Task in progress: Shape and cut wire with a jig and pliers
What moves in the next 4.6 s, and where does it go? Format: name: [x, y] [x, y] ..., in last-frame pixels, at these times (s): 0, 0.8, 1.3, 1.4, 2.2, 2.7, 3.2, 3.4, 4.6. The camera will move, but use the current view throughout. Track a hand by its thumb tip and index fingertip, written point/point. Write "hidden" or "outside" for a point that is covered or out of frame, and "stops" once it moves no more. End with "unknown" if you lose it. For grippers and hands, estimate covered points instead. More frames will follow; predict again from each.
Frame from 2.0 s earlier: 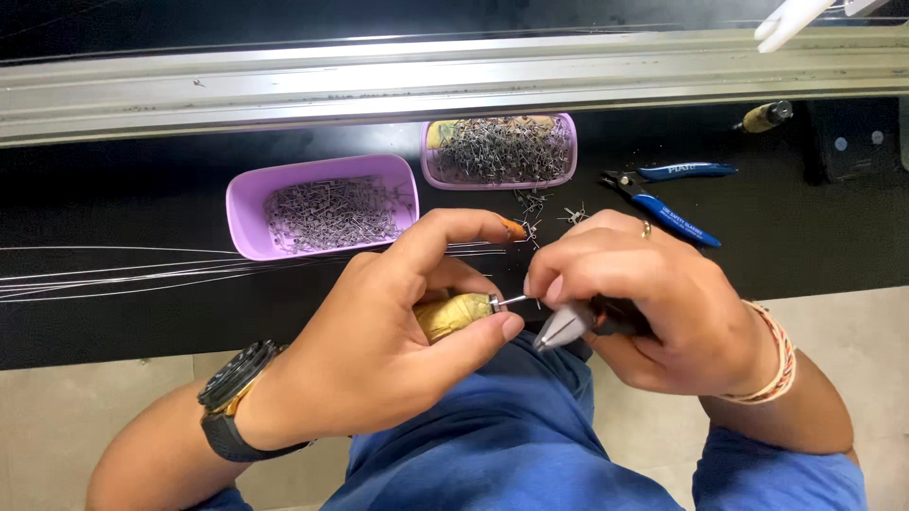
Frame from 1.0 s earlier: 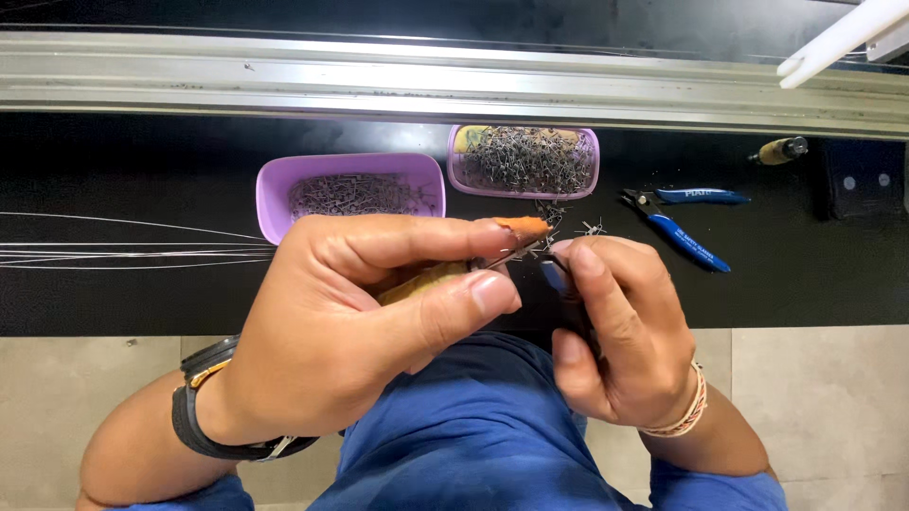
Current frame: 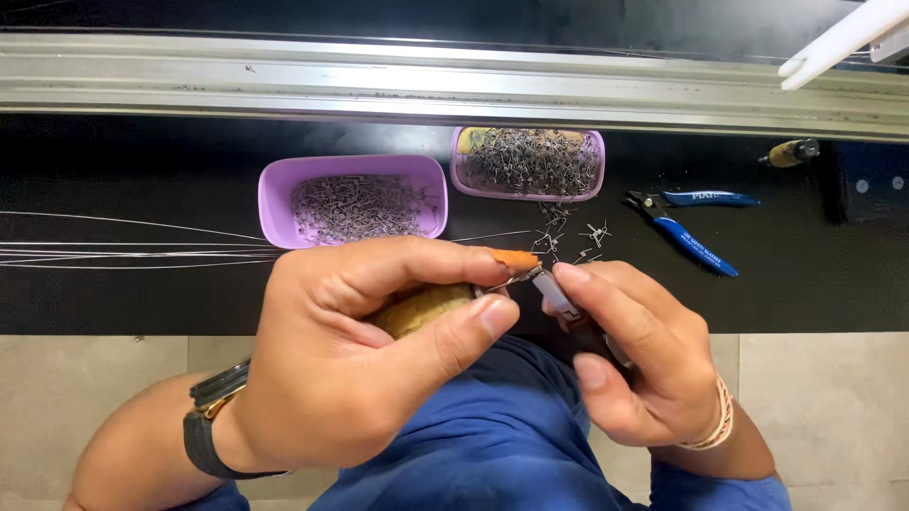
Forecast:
yellow-handled wire jig: [433, 307] [428, 306] [415, 300] [419, 302] [353, 353] [353, 353] [353, 353] [273, 298] [454, 319]
black-handled flat pliers: [579, 321] [562, 329] [566, 327] [555, 327] [596, 361] [539, 409] [553, 355] [710, 260] [650, 243]
small coiled wire piece: [533, 273] [521, 267] [510, 270] [512, 274] [433, 350] [401, 445] [413, 370] hidden hidden
left hand: [500, 318]/[506, 279] [506, 303]/[469, 190] [482, 313]/[492, 273] [487, 315]/[496, 280] [451, 365]/[410, 345] [393, 461]/[398, 424] [433, 384]/[405, 345] [343, 258]/[318, 250] [508, 324]/[517, 268]
right hand: [587, 356]/[569, 273] [567, 361]/[564, 283] [569, 378]/[559, 284] [560, 371]/[551, 284] [607, 394]/[589, 357] [532, 409]/[486, 418] [567, 383]/[548, 335] [687, 248]/[679, 221] [609, 227]/[620, 216]

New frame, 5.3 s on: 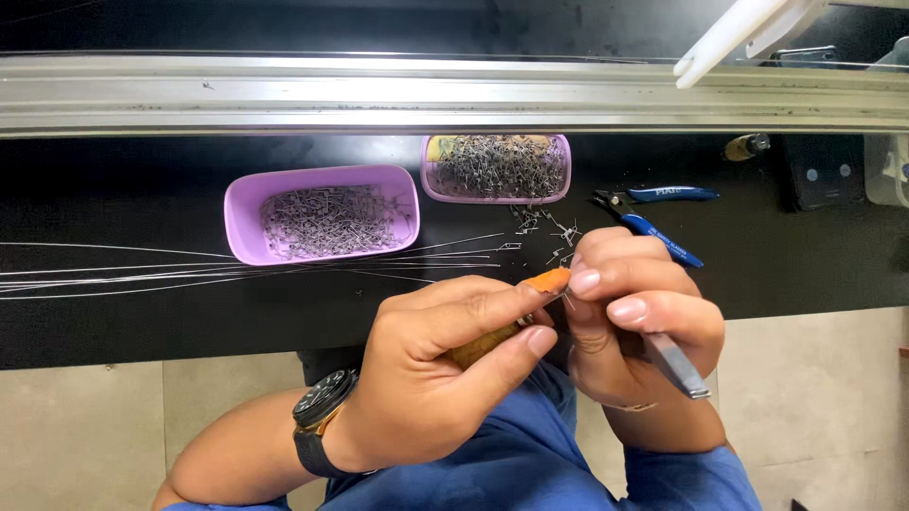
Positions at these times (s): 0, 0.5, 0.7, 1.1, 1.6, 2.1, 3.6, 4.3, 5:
yellow-handled wire jig: [486, 342] [405, 297] [393, 307] [391, 315] [389, 329] hidden hidden hidden hidden
black-handled flat pliers: [665, 353] [579, 284] [542, 301] [536, 324] [538, 329] [550, 316] [534, 354] [521, 384] [485, 407]
small coiled wire piece: [565, 292] [481, 257] [478, 264] [480, 280] [484, 294] [457, 254] [484, 313] [350, 435] [369, 458]
left hand: [546, 335]/[552, 287] [466, 300]/[474, 255] [458, 319]/[464, 262] [456, 326]/[458, 287] [456, 340]/[459, 298] [446, 293]/[442, 263] [453, 329]/[458, 313] [355, 446]/[353, 407] [350, 478]/[361, 430]
right hand: [583, 299]/[627, 317] [586, 339]/[567, 234] [540, 344]/[547, 263] [552, 362]/[526, 276] [549, 377]/[527, 286] [551, 353]/[551, 269] [552, 387]/[514, 308] [556, 399]/[492, 392] [492, 379]/[430, 406]

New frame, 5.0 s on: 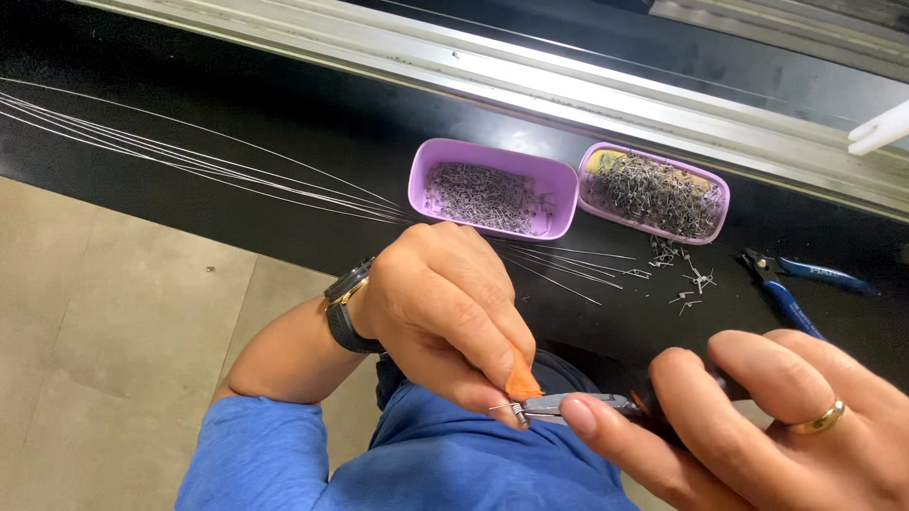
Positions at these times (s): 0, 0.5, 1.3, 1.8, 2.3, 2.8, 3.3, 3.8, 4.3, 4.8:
yellow-handled wire jig: hidden [489, 245] [501, 254] [503, 262] [506, 269] [619, 349] [600, 311] [566, 277] [562, 292] [559, 303]
black-handled flat pliers: [631, 407] [656, 318] [631, 316] [722, 276] [724, 272] [849, 411] [758, 389] [680, 321] [692, 366] [681, 361]
small coiled wire piece: [516, 410] [576, 251] [581, 252] hidden hidden hidden hidden hidden hidden hidden
small coiled wire piece: hidden hidden hidden hidden hidden [728, 334] [687, 298] [655, 266] [649, 294] [649, 306]
left hand: [509, 418]/[522, 382] [561, 255]/[560, 242] [570, 264]/[583, 245] [472, 204]/[489, 182] [547, 275]/[564, 227] [689, 366]/[714, 329] [665, 331]/[679, 297] [634, 301]/[646, 260] [630, 318]/[640, 286] [625, 334]/[638, 300]
right hand: [636, 386]/[581, 386] [654, 361]/[653, 276] [626, 354]/[626, 268] [714, 277]/[713, 256] [716, 263]/[711, 254] [739, 348]/[803, 360] [724, 390]/[727, 337] [668, 364]/[714, 290] [726, 411]/[678, 327] [681, 414]/[684, 320]

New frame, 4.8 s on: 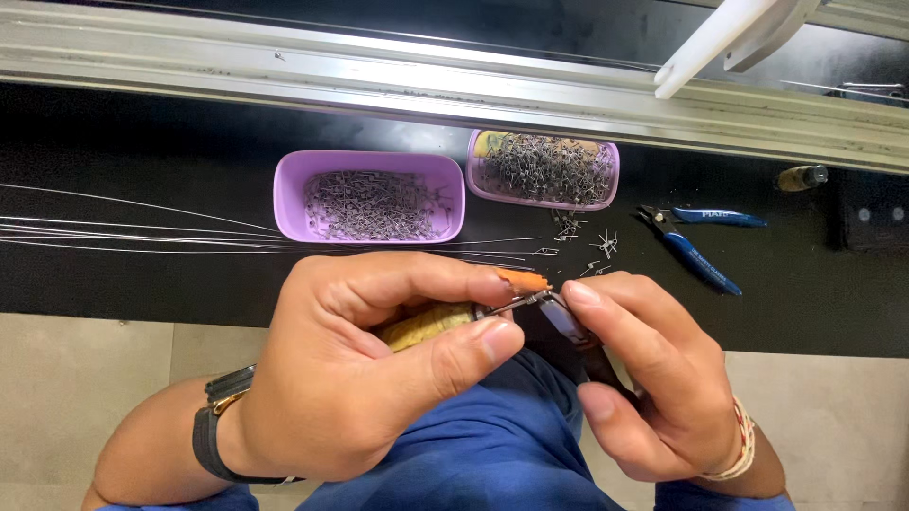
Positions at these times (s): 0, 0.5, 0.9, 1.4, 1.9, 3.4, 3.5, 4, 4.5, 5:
yellow-handled wire jig: [435, 322] [446, 312] [455, 303] [420, 318] [423, 318] hidden hidden [349, 271] [389, 273] [465, 288]
black-handled flat pliers: [585, 341] [600, 342] [557, 329] [580, 352] [564, 349] [554, 441] [557, 438] [766, 256] [726, 243] [648, 307]
blue-handled wire cutters: [692, 234] [692, 234] [692, 234] [692, 234] [692, 234] [692, 234] [692, 234] [692, 234] [694, 246] [609, 312]
small coiled wire piece: [538, 297] [502, 243] [520, 266] [521, 292] [519, 294] [429, 473] [435, 474] [423, 238] [461, 226] [502, 226]
left hand: [506, 342]/[516, 300] [484, 301]/[489, 275] [475, 319]/[503, 298] [487, 330]/[507, 293] [501, 327]/[497, 296] [411, 499]/[423, 449] [416, 503]/[418, 451] [419, 271]/[428, 237] [451, 274]/[451, 228] [514, 282]/[495, 224]
right hand: [593, 394]/[581, 299] [590, 373]/[613, 293] [544, 350]/[570, 291] [610, 403]/[552, 304] [580, 388]/[563, 304] [560, 399]/[498, 438] [570, 393]/[503, 435] [717, 270]/[762, 242] [693, 266]/[725, 226] [600, 341]/[619, 280]

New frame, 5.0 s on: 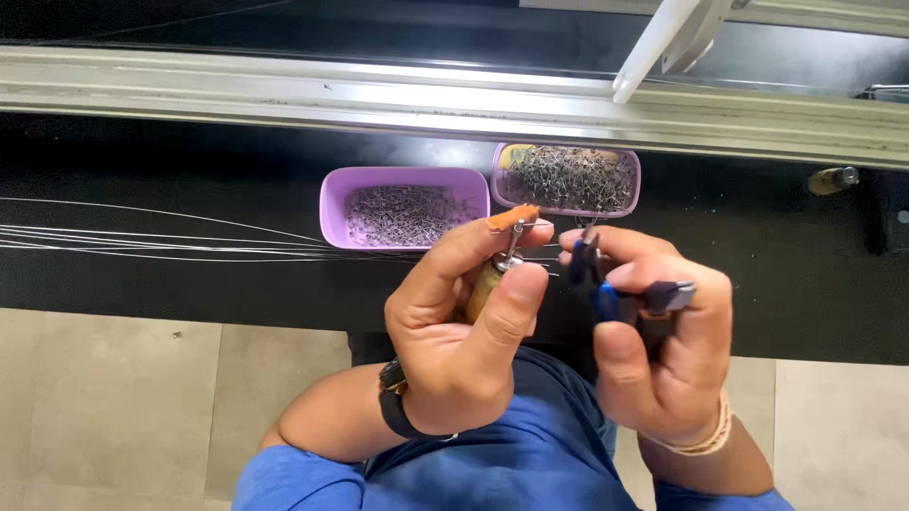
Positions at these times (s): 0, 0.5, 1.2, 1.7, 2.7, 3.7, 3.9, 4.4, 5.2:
yellow-handled wire jig: [486, 284] [487, 285] [488, 277] [348, 232] [515, 314] [495, 291] [490, 287] [457, 290] [453, 306]
black-handled flat pliers: [659, 299] [618, 310] [617, 290] [738, 251] [649, 265] [655, 315] [661, 295] [582, 299] [608, 335]
blue-handled wire cutters: [599, 284] [564, 274] [573, 261] [721, 231] [729, 233] stops
small coiled wire piece: hidden hidden hidden hidden [616, 275] [569, 265] [557, 262] [536, 255] [542, 282]
left hand: [530, 277]/[513, 226] [531, 279]/[513, 229] [528, 265]/[512, 216] [367, 217]/[376, 176] [543, 313]/[559, 271] [574, 300]/[595, 267] [542, 297]/[544, 260] [515, 297]/[516, 258] [517, 322]/[522, 287]
right hand: [613, 332]/[632, 276] [574, 320]/[601, 274] [583, 308]/[607, 257] [702, 250]/[737, 242] [620, 248]/[630, 240] [603, 308]/[656, 284] [666, 338]/[625, 271] [571, 339]/[594, 270] [623, 386]/[604, 290]

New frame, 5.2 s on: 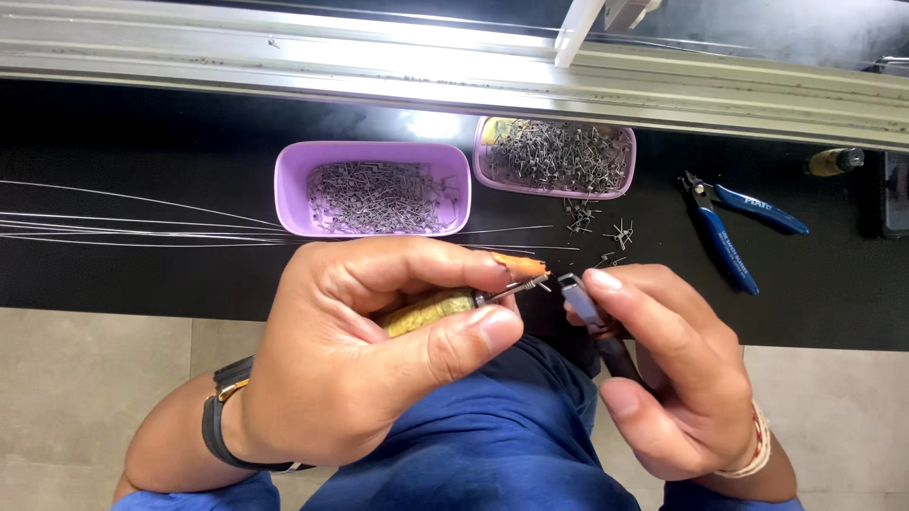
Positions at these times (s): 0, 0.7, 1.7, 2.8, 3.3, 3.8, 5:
yellow-handled wire jig: [433, 309] hidden [422, 314] [365, 367] [360, 362] [355, 357] [316, 232]
black-handled flat pliers: [604, 332] [600, 328] [589, 345] [635, 375] [551, 420] [551, 365] [697, 243]
small coiled wire piece: [537, 282] [525, 247] [517, 286] [438, 376] [410, 462] [432, 388] hidden
left hand: [507, 329]/[514, 287] [500, 296]/[507, 263] [489, 328]/[505, 290] [463, 386]/[438, 356] [393, 483]/[400, 436] [435, 407]/[436, 344] [340, 203]/[355, 173]
right hand: [619, 388]/[600, 282] [589, 370]/[612, 291] [594, 412]/[589, 294] [644, 422]/[634, 363] [541, 423]/[493, 433] [584, 438]/[555, 363] [671, 244]/[671, 220]

